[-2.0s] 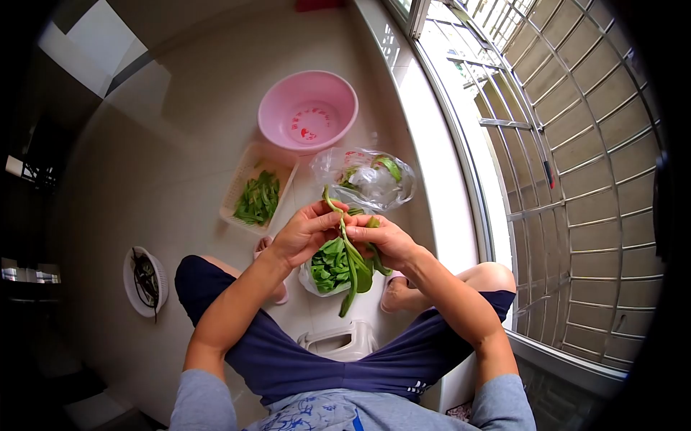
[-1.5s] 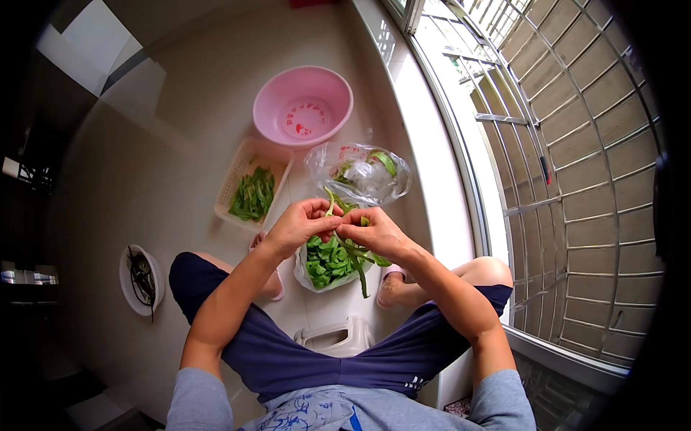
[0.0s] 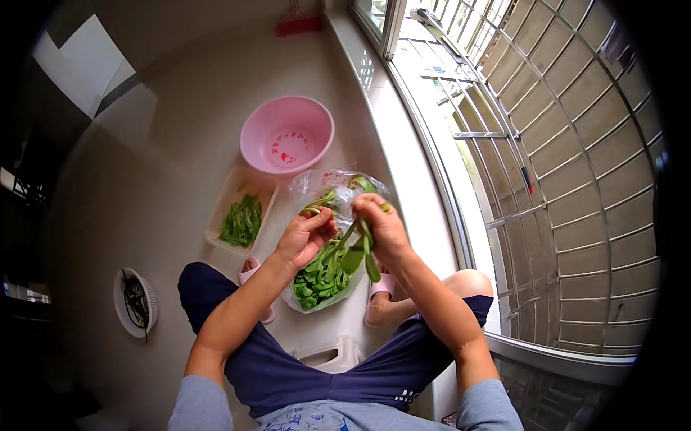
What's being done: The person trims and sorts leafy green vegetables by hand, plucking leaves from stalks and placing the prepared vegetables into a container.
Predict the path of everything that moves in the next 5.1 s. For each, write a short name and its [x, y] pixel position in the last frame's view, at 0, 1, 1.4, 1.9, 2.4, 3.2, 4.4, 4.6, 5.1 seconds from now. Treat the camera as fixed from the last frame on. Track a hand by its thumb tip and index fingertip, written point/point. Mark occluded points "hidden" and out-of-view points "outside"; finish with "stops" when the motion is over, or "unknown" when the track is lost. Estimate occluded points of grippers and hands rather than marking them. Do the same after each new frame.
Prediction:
leafy green vegetable stalk: [362, 242] [353, 242] [316, 244] [224, 222] hidden hidden hidden hidden hidden
leafy green vegetable stalk: hidden hidden hidden hidden hidden hidden [317, 265] [305, 269] [304, 277]
left hand: [324, 212]/[326, 212] [294, 213]/[306, 220] [211, 195]/[225, 198] [151, 188]/[164, 186] [168, 184]/[180, 182] [229, 193]/[234, 189] [308, 227]/[312, 222] [305, 229]/[313, 223] [297, 230]/[307, 229]
right hand: [363, 198]/[360, 199] [353, 195]/[345, 199] [313, 202]/[308, 205] [224, 175]/[222, 185] [310, 239]/[305, 237] [321, 240]/[325, 241] [319, 247]/[320, 248] [326, 249]/[326, 251] [322, 241]/[317, 245]

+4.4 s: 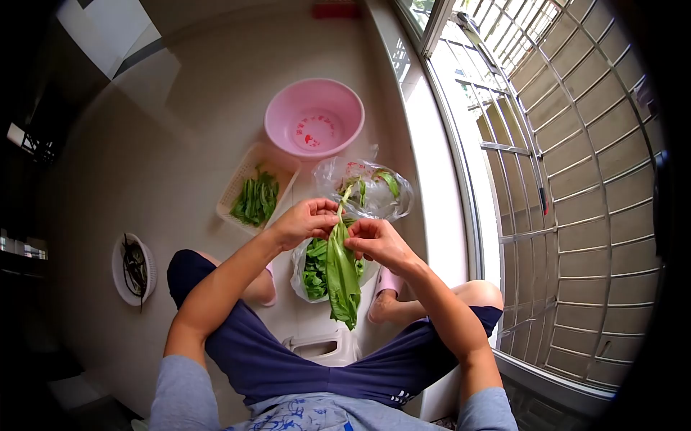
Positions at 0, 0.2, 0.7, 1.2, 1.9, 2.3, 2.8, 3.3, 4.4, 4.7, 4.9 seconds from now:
leafy green vegetable stalk: [341, 259] [328, 261] [326, 270] [331, 260] [328, 250] [339, 251] [350, 251] [341, 269] [329, 229] [329, 230] [332, 235]
left hand: [336, 218]/[341, 213] [334, 220]/[341, 214] [325, 219]/[334, 220] [325, 216]/[334, 212] [316, 205]/[324, 198] [327, 214]/[337, 208] [345, 223]/[349, 220] [341, 217]/[347, 217] [305, 184]/[302, 187] stops
right hand: [347, 241]/[347, 242] [353, 243]/[353, 245] [351, 235]/[345, 239] [344, 244]/[334, 246] [341, 267]/[333, 266] [349, 238]/[343, 236] [348, 232]/[348, 229] [349, 226]/[342, 232] [346, 243]/[346, 241] [345, 240]/[346, 239] [348, 237]/[349, 240]

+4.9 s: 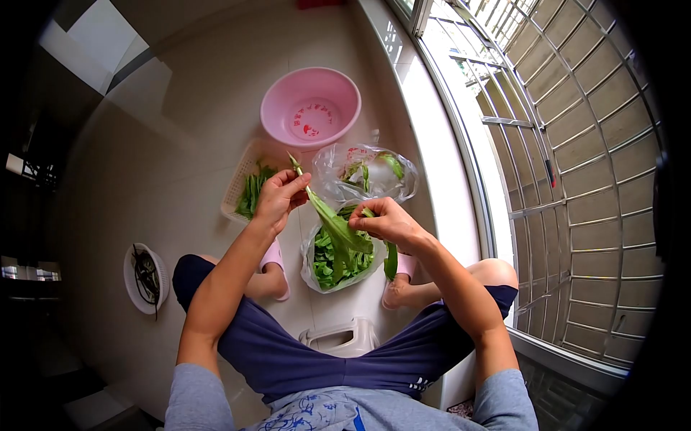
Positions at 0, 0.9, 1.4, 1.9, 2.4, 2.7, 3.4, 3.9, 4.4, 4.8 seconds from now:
leafy green vegetable stalk: [336, 223] [339, 203] [305, 190] [305, 193] [310, 198] [316, 199] [294, 172] [278, 187] [318, 228] [328, 239]
bunch of long green leaves: [390, 256] [378, 259] [407, 223] [410, 227] [412, 243] [406, 245] [389, 214] [388, 165] [368, 248] [376, 251]
left hand: [307, 176]/[303, 179] [311, 179]/[307, 182] [261, 163]/[261, 166] [252, 169]/[255, 171] [262, 168]/[265, 169] [265, 171]/[267, 171] [242, 171]/[245, 173] [227, 178]/[232, 177] [299, 193]/[300, 192] [330, 202]/[327, 201]
right hand: [352, 224]/[354, 226] [359, 215]/[360, 213] [386, 181]/[386, 177] [382, 179]/[379, 176] [362, 229]/[360, 213] [361, 221]/[357, 211] [377, 169]/[376, 168] [381, 162]/[378, 152] [326, 219]/[328, 216] [333, 225]/[338, 219]

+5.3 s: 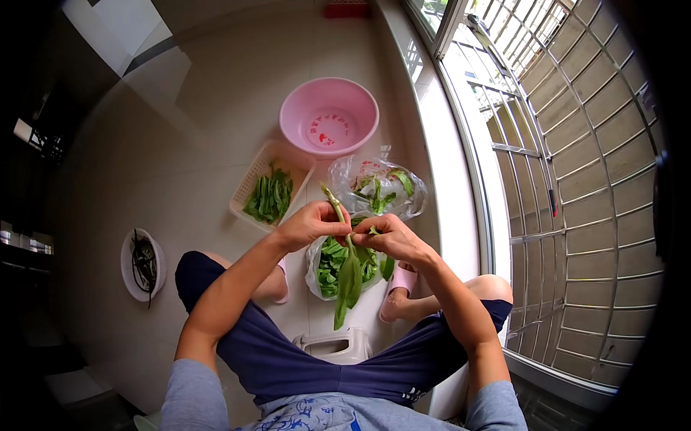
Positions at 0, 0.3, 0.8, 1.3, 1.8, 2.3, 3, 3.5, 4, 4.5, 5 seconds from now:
leafy green vegetable stalk: [349, 259] [357, 240] [363, 244] [352, 259] [357, 248] [354, 247] [340, 230] [341, 231] [343, 216] [228, 164] [174, 165]
bunch of long green leaves: [387, 263] [390, 251] [391, 263] [387, 270] [388, 262] [386, 266] [382, 275] [373, 264] [375, 260] [338, 233] [239, 194]
left hand: [350, 228]/[349, 228] [342, 216]/[345, 214] [351, 223]/[351, 225] [346, 228]/[352, 230] [341, 218]/[347, 220] [349, 225]/[351, 222] [341, 222]/[345, 218] [340, 214]/[343, 211] [340, 211]/[344, 208] [245, 160]/[250, 159] [187, 165]/[191, 162]
right hand: [356, 236]/[356, 241] [365, 219]/[360, 228] [357, 234]/[365, 239] [358, 231]/[356, 240] [362, 219]/[358, 229] [350, 239]/[352, 243] [362, 225]/[359, 233] [360, 218]/[354, 225] [350, 224]/[345, 230] [345, 186]/[340, 189] [268, 151]/[271, 154]

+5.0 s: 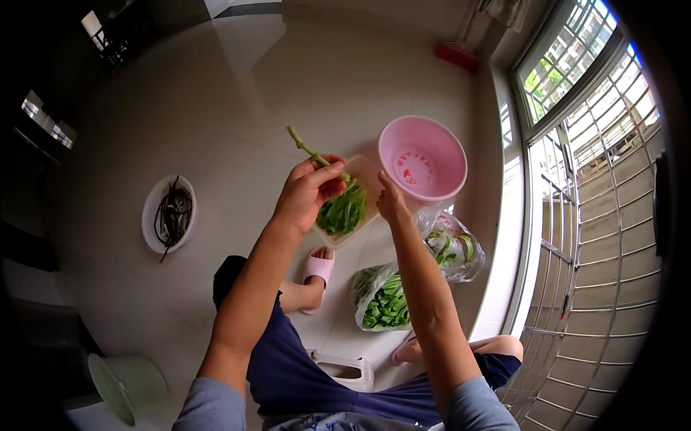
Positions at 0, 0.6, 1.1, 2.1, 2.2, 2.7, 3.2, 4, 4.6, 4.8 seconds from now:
leafy green vegetable stalk: [317, 156] [426, 280] hidden hidden hidden hidden hidden hidden hidden hidden
leafy green vegetable stalk: hidden hidden hidden hidden hidden [460, 290] [439, 286] [430, 314] stops
plastic bag full of leafy greens: [385, 298] [385, 298] [400, 298] [396, 299] [399, 299] [399, 305] stops
left hand: [337, 165]/[339, 163] [426, 301]/[412, 285] [392, 296]/[392, 282] [394, 284]/[391, 270] [394, 284]/[391, 272] [428, 301]/[439, 284] [421, 302]/[423, 296] [442, 278]/[439, 282] [444, 284]/[442, 287] [443, 284]/[442, 286]
right hand: [380, 174]/[378, 178] [440, 263]/[432, 260] [471, 253]/[476, 243] [432, 292]/[426, 288] [436, 293]/[430, 288] [464, 293]/[459, 290] [452, 298]/[448, 286] [447, 300]/[441, 296] stops

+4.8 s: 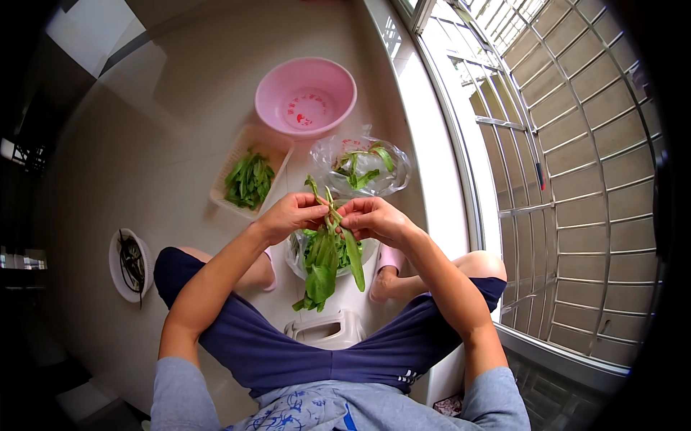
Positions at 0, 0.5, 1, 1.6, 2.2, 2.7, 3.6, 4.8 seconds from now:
leafy green vegetable stalk: [326, 250] [328, 242] [323, 239] [323, 230] [283, 233] [283, 232] [345, 244] [394, 216]
left hand: [325, 207]/[331, 209] [331, 218]/[338, 218] [314, 197]/[323, 198] [305, 188]/[311, 187] [259, 193]/[265, 193] [274, 194]/[281, 194] [342, 187]/[345, 192] [308, 200]/[312, 190]
right hand: [344, 220]/[339, 217] [343, 226]/[339, 219] [345, 232]/[336, 233] [346, 222]/[344, 225] [290, 137]/[290, 130] [289, 209]/[295, 205] [352, 219]/[353, 219] [398, 180]/[397, 181]

